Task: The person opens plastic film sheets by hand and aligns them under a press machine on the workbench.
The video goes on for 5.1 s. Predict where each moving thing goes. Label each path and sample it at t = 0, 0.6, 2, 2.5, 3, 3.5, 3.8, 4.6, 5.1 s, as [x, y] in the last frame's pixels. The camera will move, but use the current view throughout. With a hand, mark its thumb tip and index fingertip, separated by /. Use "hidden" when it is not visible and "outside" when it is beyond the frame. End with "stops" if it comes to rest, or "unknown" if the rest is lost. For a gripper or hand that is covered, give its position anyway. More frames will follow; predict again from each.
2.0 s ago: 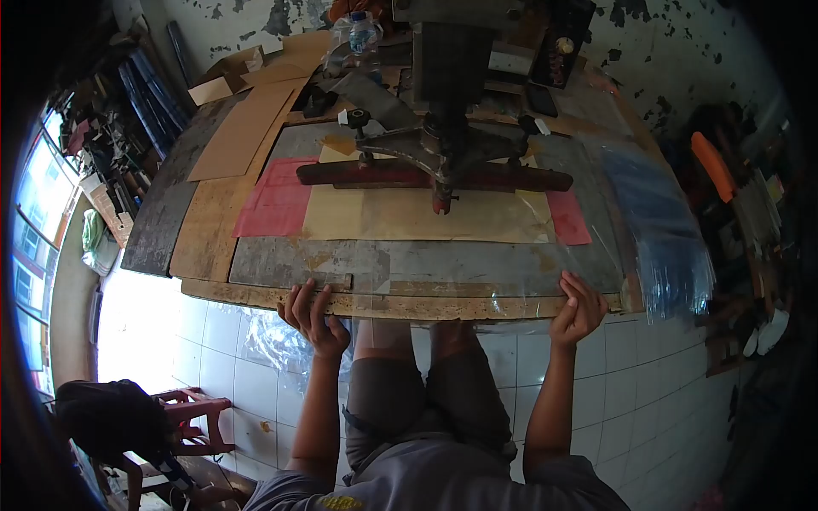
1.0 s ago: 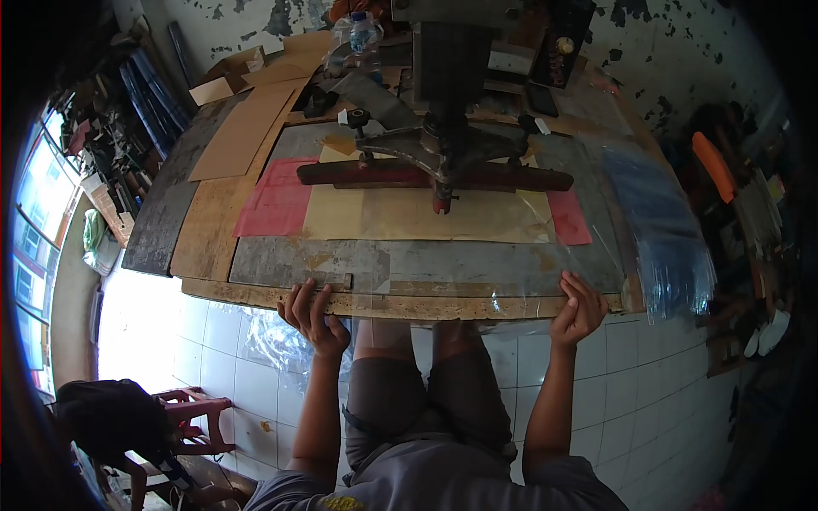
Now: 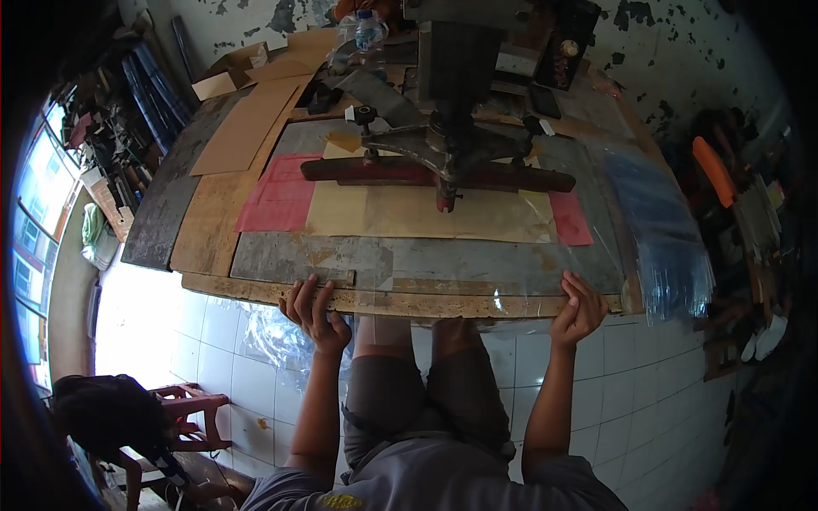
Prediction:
right hand: [576, 295]/[565, 282] [577, 295]/[566, 284] [574, 322]/[598, 302] stops

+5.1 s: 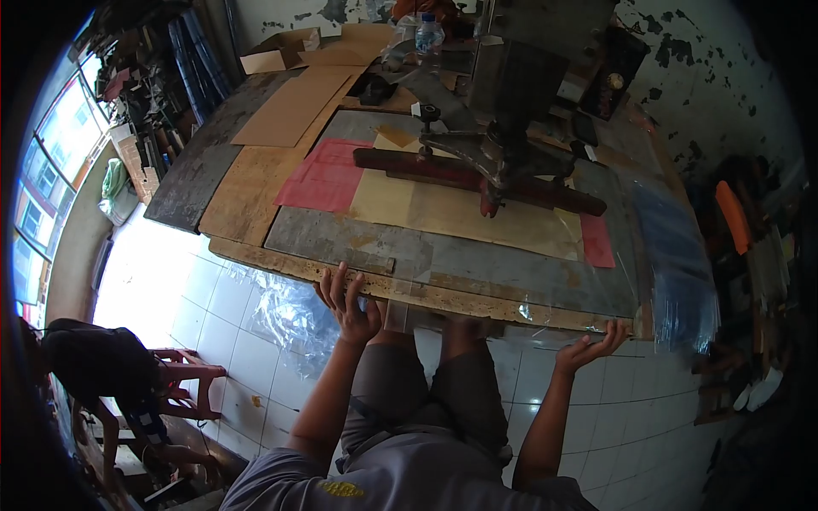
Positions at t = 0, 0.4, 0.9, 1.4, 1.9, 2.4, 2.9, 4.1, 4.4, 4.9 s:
right hand: [591, 336]/[613, 322] [590, 336]/[613, 322] [591, 335]/[613, 321] [591, 336]/[612, 322] [590, 335]/[612, 322] [591, 335]/[613, 322] [591, 336]/[613, 322] [580, 279]/[590, 264] [571, 244]/[578, 238] [578, 232]/[579, 237]

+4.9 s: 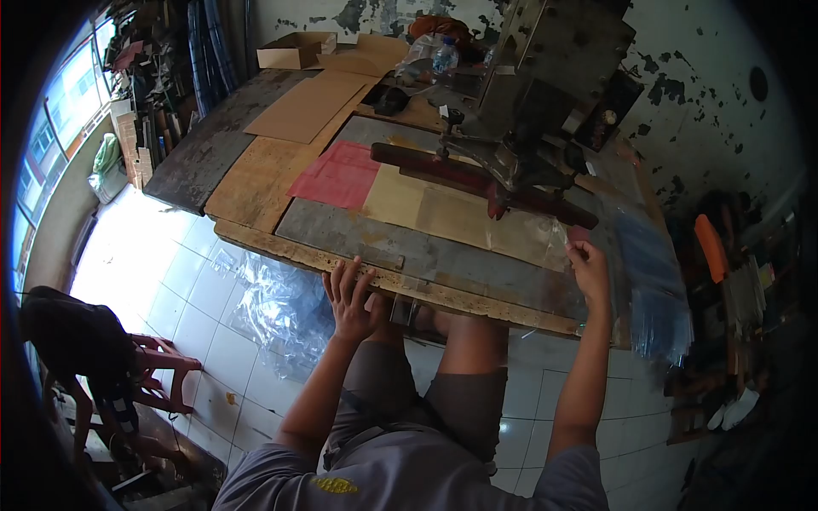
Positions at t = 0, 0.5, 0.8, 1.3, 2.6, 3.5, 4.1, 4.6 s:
clear plastic film sheet: [488, 263] [496, 271] [490, 310] [482, 276] [472, 279] stops
left hand: [379, 295]/[371, 270] [378, 296]/[371, 271] [401, 288]/[381, 247] [412, 240]/[413, 247] [400, 229]/[401, 238] [402, 235]/[398, 201] stops
right hand: [568, 245]/[568, 250] [591, 271]/[587, 275] [604, 328]/[600, 330] [581, 284]/[575, 286] [574, 288]/[569, 293] stops

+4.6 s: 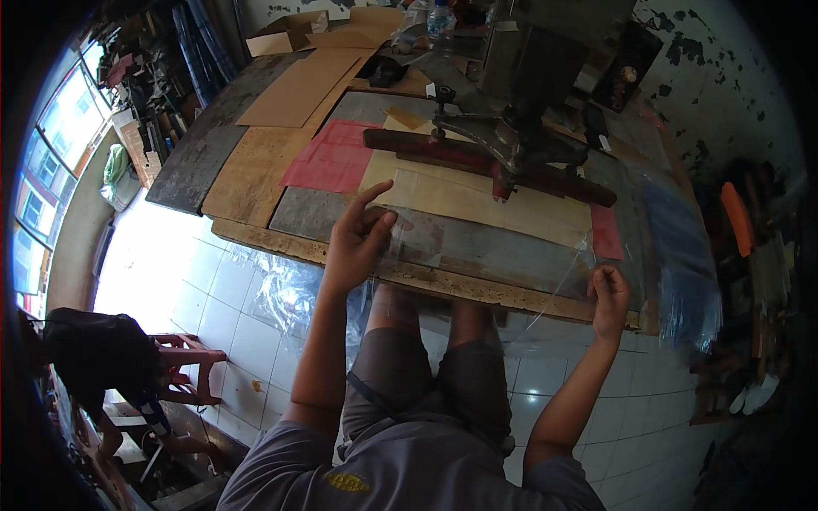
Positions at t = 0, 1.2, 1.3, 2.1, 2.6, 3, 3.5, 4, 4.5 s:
clear plastic film sheet: [478, 261] [464, 305] [462, 314] [415, 362] [422, 366] [424, 370] [434, 355] [438, 382] [446, 405]
left hand: [391, 218]/[387, 184] [509, 363]/[508, 333] [508, 367]/[509, 342] [382, 404]/[374, 382] [338, 374]/[347, 352] [343, 373]/[360, 372] [393, 333]/[374, 325] [462, 364]/[432, 349] [479, 374]/[468, 359]
right hand: [598, 270]/[592, 276] [557, 330]/[559, 333] [549, 335]/[552, 337] [473, 381]/[468, 357] [525, 365]/[518, 368] [522, 367]/[513, 364] [532, 382]/[527, 374] [532, 378]/[542, 355] [480, 382]/[493, 355]

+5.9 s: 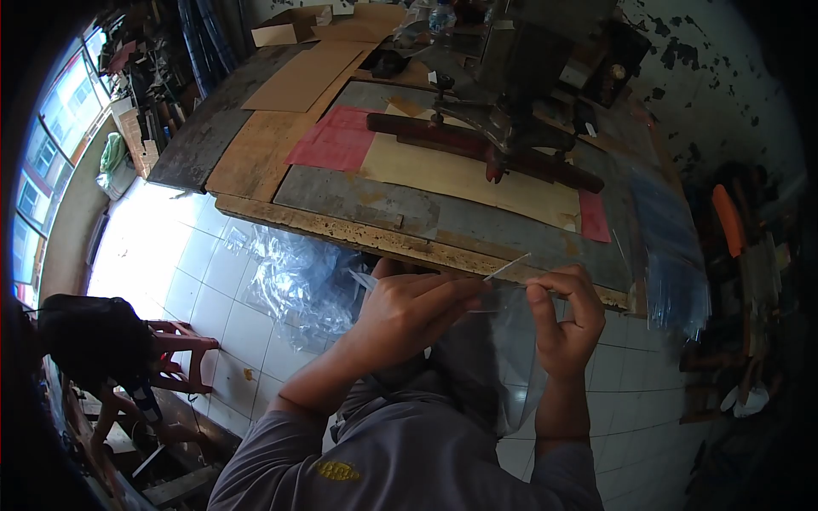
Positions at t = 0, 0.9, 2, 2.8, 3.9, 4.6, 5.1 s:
clear plastic film sheet: [460, 345] [477, 287] [475, 284] [468, 280] [485, 292] [482, 285] [481, 268]
left hand: [474, 305]/[477, 286] [417, 207]/[413, 196] [410, 207]/[404, 187] [395, 201]/[398, 176] [410, 216]/[424, 198] [401, 208]/[415, 193] [380, 197]/[389, 184]
right hand: [529, 286]/[535, 287] [572, 229]/[567, 229] [569, 232]/[565, 229] [559, 259]/[562, 258] [599, 259]/[601, 262] [597, 269]/[601, 266] [595, 257]/[594, 259]

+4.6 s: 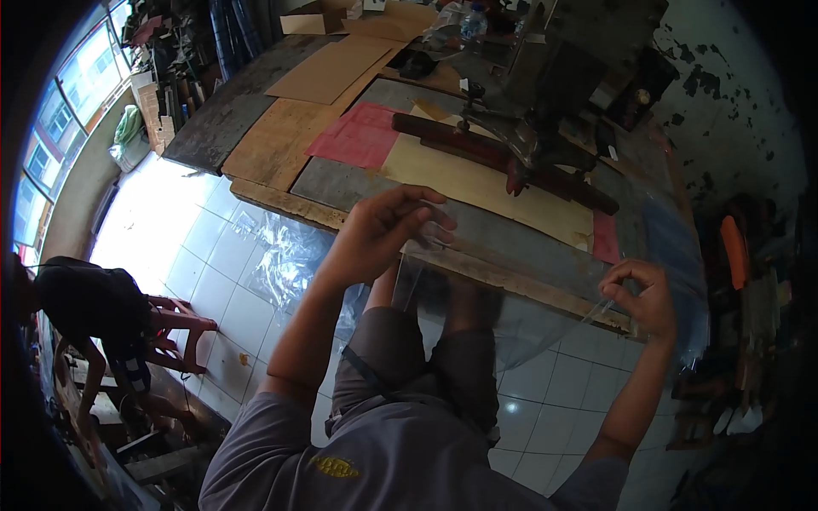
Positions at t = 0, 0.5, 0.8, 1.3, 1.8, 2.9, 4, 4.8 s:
clear plastic film sheet: [496, 296] [497, 280] [496, 280] [497, 280] [497, 279] [493, 296] [503, 310] [518, 309]
left hand: [426, 213]/[440, 199] [405, 200]/[414, 188] [399, 198]/[408, 185] [398, 198]/[406, 184] [396, 200]/[404, 187] [410, 207]/[418, 205] [413, 233]/[418, 227] [441, 229]/[455, 226]
right hand: [607, 291]/[610, 289] [607, 279]/[606, 282] [608, 271]/[605, 271] [611, 266]/[605, 262] [610, 262]/[604, 258] [597, 277]/[595, 275] [602, 307]/[602, 300] [634, 292]/[627, 290]

